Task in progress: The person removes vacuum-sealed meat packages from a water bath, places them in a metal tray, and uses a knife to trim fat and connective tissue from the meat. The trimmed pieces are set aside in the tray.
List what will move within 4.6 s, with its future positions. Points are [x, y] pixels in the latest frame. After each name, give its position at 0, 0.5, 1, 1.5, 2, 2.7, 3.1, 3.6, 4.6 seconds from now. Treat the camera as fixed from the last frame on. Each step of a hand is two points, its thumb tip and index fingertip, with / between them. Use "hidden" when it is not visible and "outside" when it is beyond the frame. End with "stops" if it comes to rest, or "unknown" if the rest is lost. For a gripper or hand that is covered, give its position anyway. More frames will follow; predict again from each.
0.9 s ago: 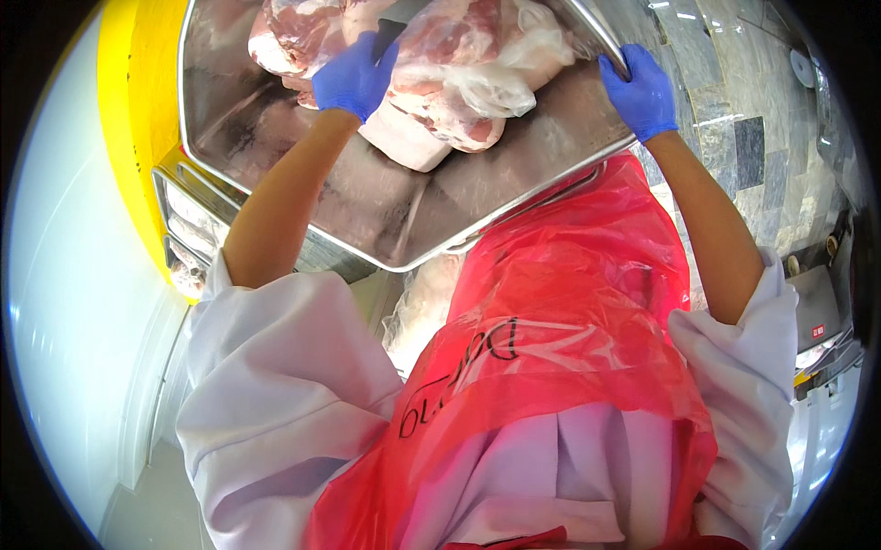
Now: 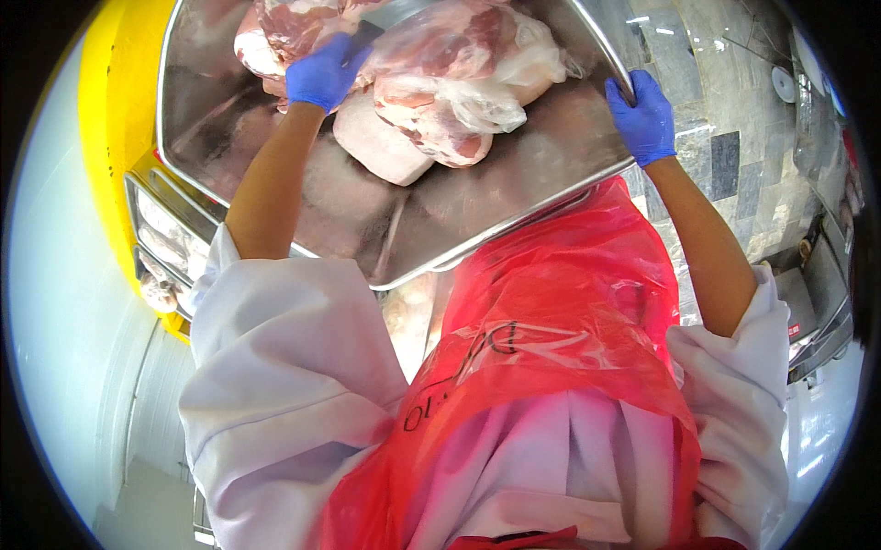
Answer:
large raw pork cut with pale fat: [424, 41] [424, 41] [424, 41] [424, 41] [446, 48] [385, 41] [381, 48] [385, 49] [427, 50]
left hand: [368, 51]/[347, 42] [391, 41]/[370, 29] outside outside outside [441, 66]/[417, 50] [434, 79]/[415, 52] [438, 88]/[416, 60] outside

